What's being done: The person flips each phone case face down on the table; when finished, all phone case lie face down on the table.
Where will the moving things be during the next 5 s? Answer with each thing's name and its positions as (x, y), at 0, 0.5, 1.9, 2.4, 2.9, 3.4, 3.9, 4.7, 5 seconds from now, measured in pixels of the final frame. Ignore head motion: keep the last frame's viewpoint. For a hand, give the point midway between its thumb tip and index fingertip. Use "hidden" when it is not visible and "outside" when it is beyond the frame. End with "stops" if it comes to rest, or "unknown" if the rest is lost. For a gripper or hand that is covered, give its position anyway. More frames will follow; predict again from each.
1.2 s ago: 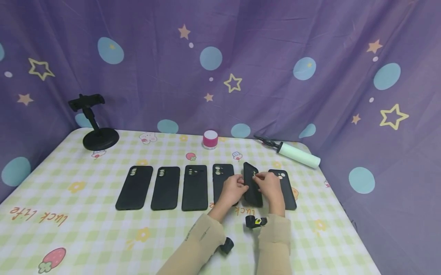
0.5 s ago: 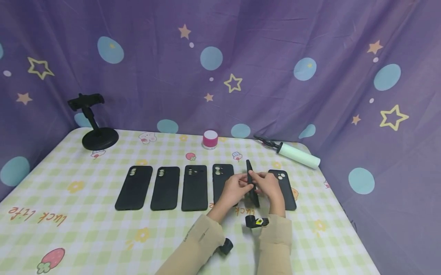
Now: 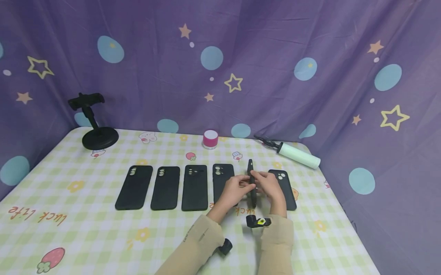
left hand: (248, 181) (245, 186) (253, 175) (267, 181) (270, 186) (270, 188) (269, 187) (276, 185) (278, 184)
right hand: (247, 172) (254, 171) (280, 174) (293, 182) (287, 185) (285, 185) (284, 182) (279, 179) (279, 177)

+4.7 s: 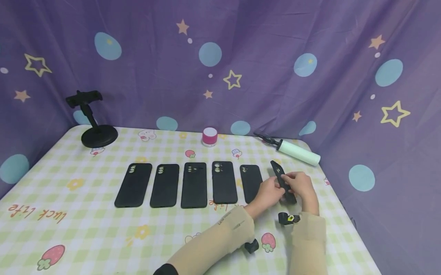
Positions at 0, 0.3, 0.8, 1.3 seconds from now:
right hand: (279, 176) (278, 174) (283, 172) (288, 175)

